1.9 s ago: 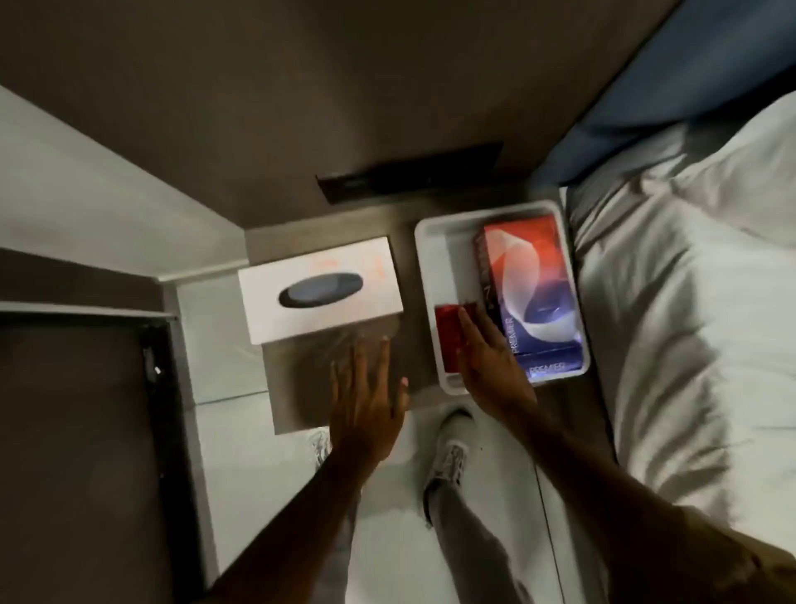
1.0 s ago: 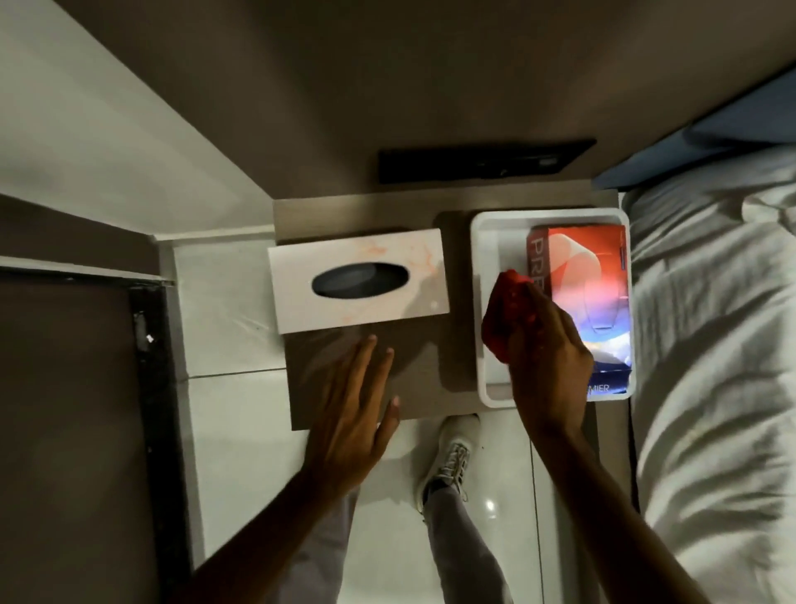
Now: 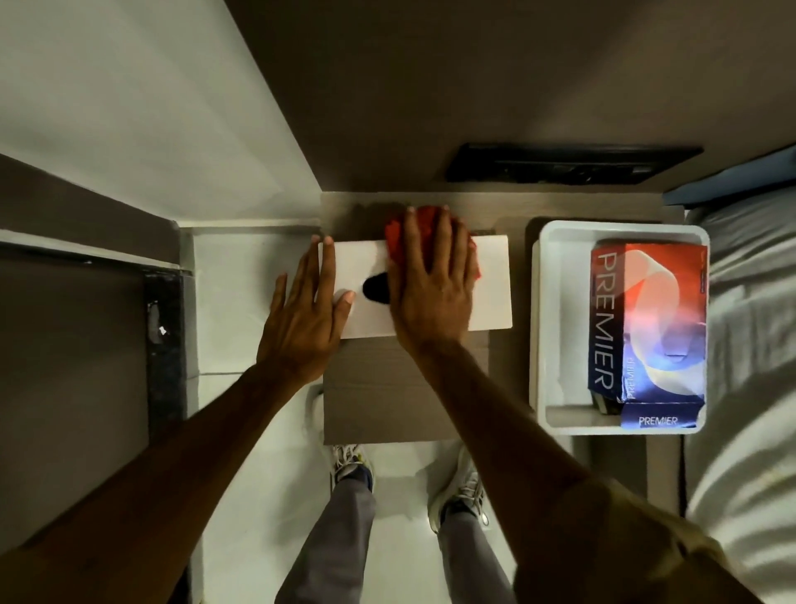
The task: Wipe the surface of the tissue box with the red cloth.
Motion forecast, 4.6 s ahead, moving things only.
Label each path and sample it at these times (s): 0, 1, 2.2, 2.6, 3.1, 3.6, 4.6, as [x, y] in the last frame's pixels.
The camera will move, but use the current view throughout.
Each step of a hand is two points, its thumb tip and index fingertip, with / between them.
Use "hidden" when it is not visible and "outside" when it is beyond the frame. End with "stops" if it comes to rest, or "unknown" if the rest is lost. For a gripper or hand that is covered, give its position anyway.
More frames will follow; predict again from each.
red cloth: [429, 243] [397, 242] [422, 314] [425, 310] [453, 293] [438, 314] [402, 251]
right hand: [385, 263]/[418, 216] [367, 294]/[378, 227] [418, 363]/[418, 306] [413, 353]/[423, 300] [427, 307]/[466, 272] [432, 361]/[443, 304] [384, 270]/[408, 223]

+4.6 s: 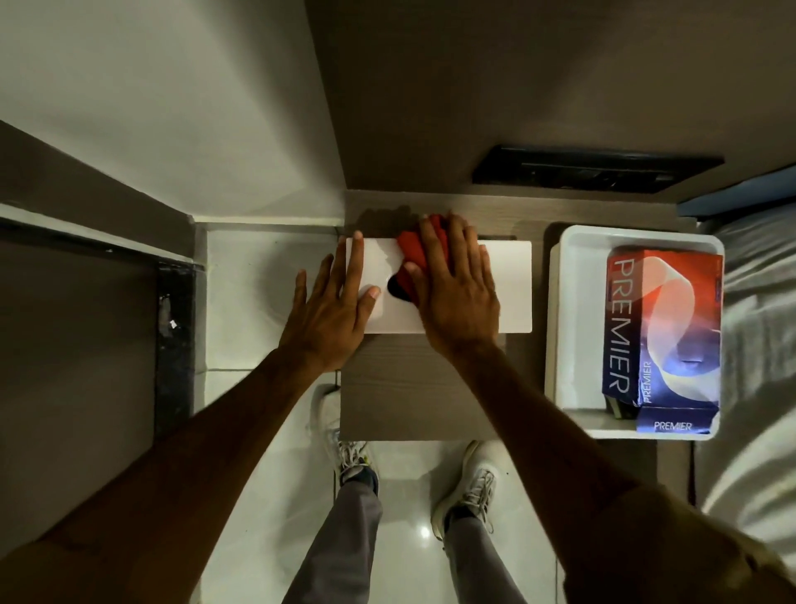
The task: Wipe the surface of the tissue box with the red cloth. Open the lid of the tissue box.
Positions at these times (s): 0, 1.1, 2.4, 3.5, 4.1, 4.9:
red cloth: [427, 249] [479, 296] [569, 352] [586, 365] stops
white tissue box lid with oval slot: [438, 286] [438, 286] [438, 290] [437, 300] [434, 391] [433, 401]
left hand: [377, 289]/[355, 237] [377, 289]/[357, 240] [405, 295]/[339, 262] [402, 294]/[357, 291] [395, 386]/[344, 368] [389, 397]/[341, 377]
right hand: [413, 266]/[437, 221] [456, 322]/[502, 266] [593, 354]/[597, 331] [486, 296]/[524, 295] [486, 388]/[530, 372] [621, 411]/[681, 369]

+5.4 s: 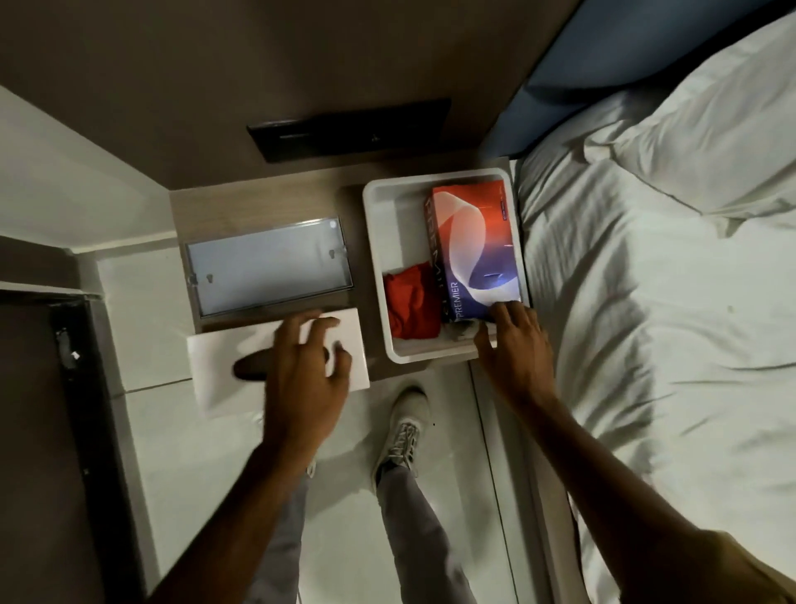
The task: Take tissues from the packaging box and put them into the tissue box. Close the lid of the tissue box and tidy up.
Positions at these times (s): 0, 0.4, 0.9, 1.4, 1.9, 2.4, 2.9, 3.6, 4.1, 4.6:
white tissue box lid with oval slot: [279, 362] [279, 362] [279, 362] [279, 362] [279, 362] [279, 362] [279, 362] [279, 362] [279, 361] [270, 328]
red and blue Premier tissue carton: [476, 254] [488, 237] [507, 237] [508, 241] [518, 227] [496, 248] [453, 245] stops
stack of white tissues: hidden [517, 270] [517, 270] [517, 270] [512, 254] [534, 293] [390, 297] [251, 270] [238, 260] [238, 260]
left hand: [337, 345]/[336, 323] [538, 292]/[475, 243] [480, 236]/[491, 180] [472, 230]/[486, 193] [485, 255]/[493, 210] [481, 303]/[467, 266] unknown
right hand: [483, 332]/[491, 317] [523, 265]/[521, 251] [522, 224]/[543, 185] [573, 260]/[583, 236] [490, 278]/[499, 232] [562, 318]/[545, 296] [470, 283]/[452, 265] [308, 258]/[323, 247] [332, 326]/[355, 302] [302, 318]/[347, 297]

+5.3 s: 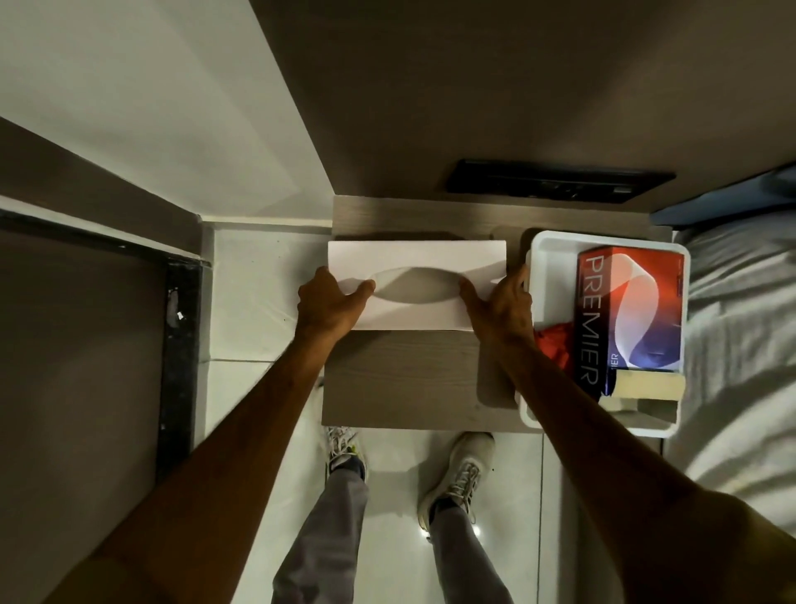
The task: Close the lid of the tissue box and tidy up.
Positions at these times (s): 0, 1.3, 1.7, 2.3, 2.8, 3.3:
stack of white tissues: [418, 285] [418, 285] [418, 285] [398, 294] [404, 295] [410, 295]
right hand: [461, 278]/[516, 266] [464, 291]/[496, 293] [438, 304]/[446, 297] [411, 303]/[416, 297] [428, 291]/[432, 283] [433, 303]/[440, 276]

